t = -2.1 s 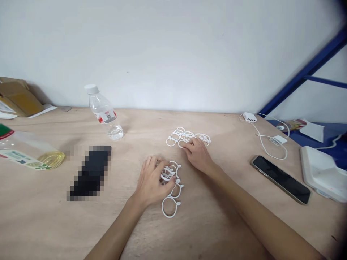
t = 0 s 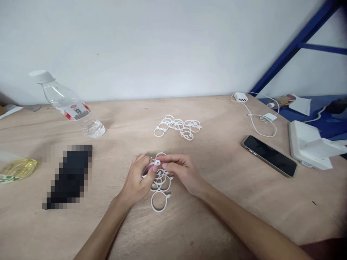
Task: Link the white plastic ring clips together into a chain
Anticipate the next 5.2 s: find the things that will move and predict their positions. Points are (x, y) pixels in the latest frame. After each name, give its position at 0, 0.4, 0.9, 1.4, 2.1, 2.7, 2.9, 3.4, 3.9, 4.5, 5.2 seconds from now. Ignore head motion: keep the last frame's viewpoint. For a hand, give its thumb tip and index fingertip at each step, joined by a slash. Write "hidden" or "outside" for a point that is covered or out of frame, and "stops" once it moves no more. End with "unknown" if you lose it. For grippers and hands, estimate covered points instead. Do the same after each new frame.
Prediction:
white plastic ring clip: (159, 132) (159, 132) (160, 133) (151, 156) (160, 156) (157, 163) (154, 166) (153, 167) (151, 168) hidden hidden
white plastic ring clip: (163, 126) (163, 126) (163, 126) (163, 126) (163, 126) (163, 126) (163, 126) (163, 126) (163, 126) (161, 135) (150, 164)
left hand: (156, 163)/(151, 174) (159, 166)/(150, 176) (163, 172)/(163, 161) (144, 153)/(147, 167) (156, 165)/(160, 169) (156, 164)/(158, 169) (158, 167)/(155, 174) (157, 166)/(152, 174) (156, 165)/(150, 175) (159, 166)/(154, 150) (152, 165)/(147, 175)
right hand: (161, 164)/(156, 161) (159, 164)/(161, 171) (164, 136)/(160, 137) (163, 163)/(155, 166) (166, 149)/(162, 154) (161, 158)/(160, 160) (161, 160)/(160, 162) (164, 155)/(164, 170) (160, 157)/(161, 167) (156, 134)/(156, 133) (162, 153)/(160, 157)

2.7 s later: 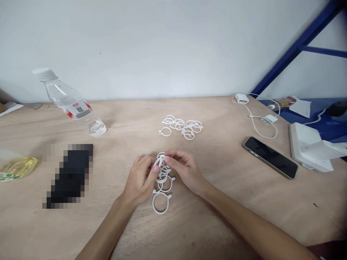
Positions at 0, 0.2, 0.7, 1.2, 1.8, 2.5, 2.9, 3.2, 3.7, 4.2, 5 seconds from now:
white plastic ring clip: (159, 162) (156, 166) (155, 166) (152, 168) hidden hidden hidden hidden hidden hidden hidden
white plastic ring clip: (166, 131) (166, 131) (166, 131) (166, 131) (163, 135) (152, 163) (154, 169) (154, 169) hidden hidden hidden
left hand: (158, 164)/(159, 169) (160, 167)/(156, 174) (159, 166)/(154, 174) (159, 165)/(151, 174) (161, 166)/(156, 149) (154, 165)/(149, 175) (157, 166)/(150, 177) (159, 165)/(153, 174) (165, 169)/(163, 156) (160, 165)/(160, 157) (160, 165)/(161, 156)
right hand: (164, 158)/(162, 159) (164, 160)/(162, 162) (167, 155)/(166, 170) (162, 156)/(163, 166) (158, 134)/(158, 132) (165, 153)/(162, 157) (159, 162)/(155, 169) (178, 143)/(176, 146) (191, 139)/(190, 140) (197, 131)/(200, 137) (196, 131)/(198, 139)

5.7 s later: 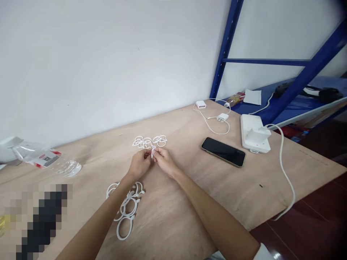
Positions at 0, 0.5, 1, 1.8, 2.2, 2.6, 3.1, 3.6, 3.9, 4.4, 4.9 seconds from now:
white plastic ring clip: (152, 153) (139, 154) (119, 172) (116, 181) hidden hidden hidden hidden hidden hidden hidden
white plastic ring clip: (153, 155) (163, 152) (163, 152) (163, 152) (163, 152) (158, 159) (127, 178) (123, 181) (124, 182) hidden hidden
left hand: (152, 155)/(156, 157) (143, 154)/(145, 154) (121, 173)/(128, 168) (121, 178)/(126, 186) (124, 179)/(130, 175) (121, 180)/(129, 172) (122, 180)/(129, 175) (121, 179)/(125, 187) (121, 179)/(124, 186) (125, 183)/(128, 174) (127, 182)/(129, 171)
right hand: (150, 150)/(154, 157) (139, 157)/(142, 159) (130, 168)/(132, 172) (117, 174)/(124, 177) (157, 151)/(158, 144) (153, 159)/(154, 160) (124, 173)/(127, 174) (122, 177)/(125, 179) (135, 161)/(136, 164) (150, 146)/(151, 144) (154, 148)/(153, 147)

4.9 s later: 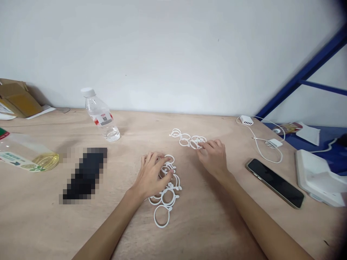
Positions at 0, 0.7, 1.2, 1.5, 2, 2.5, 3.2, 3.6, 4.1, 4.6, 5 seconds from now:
white plastic ring clip: (195, 145) (170, 174) (177, 173) (173, 173) hidden hidden hidden hidden hidden hidden hidden
white plastic ring clip: hidden (187, 137) (187, 137) (187, 137) (187, 141) (176, 165) (178, 169) (174, 171) (172, 173) (165, 170) hidden
white plastic ring clip: (184, 142) (184, 142) (184, 142) (184, 142) (186, 144) (185, 150) (185, 150) (185, 150) (185, 150) (180, 152) (178, 166)
left hand: (170, 170)/(172, 160) (174, 173)/(167, 177) (177, 170)/(168, 180) (174, 170)/(166, 179) (177, 177)/(177, 160) (175, 173)/(172, 154) (179, 176)/(179, 163) (174, 171)/(173, 172) (174, 171)/(171, 174) (169, 171)/(173, 158) (176, 164)/(177, 167)
right hand: (199, 147)/(198, 145) (177, 166)/(175, 172) (178, 165)/(176, 173) (185, 151)/(181, 156) (190, 147)/(190, 144) (182, 167)/(179, 161) (184, 168)/(179, 165) (182, 170)/(178, 165) (182, 166)/(178, 171) (184, 149)/(183, 150) (178, 163)/(177, 162)

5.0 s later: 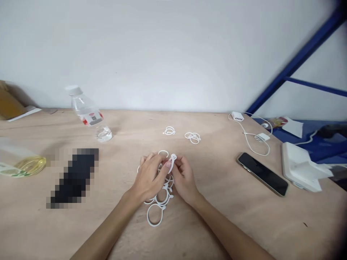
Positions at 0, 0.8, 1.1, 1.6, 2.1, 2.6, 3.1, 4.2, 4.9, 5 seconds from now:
white plastic ring clip: (171, 163) (168, 167) (165, 168) (162, 168) hidden hidden hidden hidden hidden hidden
white plastic ring clip: (195, 139) (195, 139) (195, 139) (195, 139) (195, 139) (166, 166) (164, 173) (162, 169) stops
left hand: (169, 161)/(171, 164) (170, 165)/(167, 175) (169, 165)/(165, 175) (164, 166)/(164, 173) (168, 173)/(170, 162) (169, 168)/(168, 160) (169, 170)/(159, 181) (165, 163)/(162, 178) (163, 163)/(158, 178) (165, 166)/(162, 174)
right hand: (171, 160)/(171, 159) (177, 160)/(172, 171) (172, 162)/(172, 173) (183, 147)/(180, 153) (193, 134)/(192, 133) (173, 168)/(171, 164) (174, 168)/(171, 171) (171, 164)/(171, 176) (190, 143)/(189, 139) (191, 139)/(191, 135)

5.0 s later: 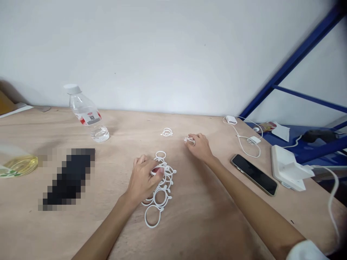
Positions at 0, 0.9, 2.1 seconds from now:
white plastic ring clip: (190, 140) (163, 162) (162, 165)
left hand: (162, 166)/(159, 174) (159, 158)/(163, 169) (163, 164)/(159, 168)
right hand: (187, 141)/(187, 137) (169, 161)/(165, 160) (168, 165)/(163, 162)

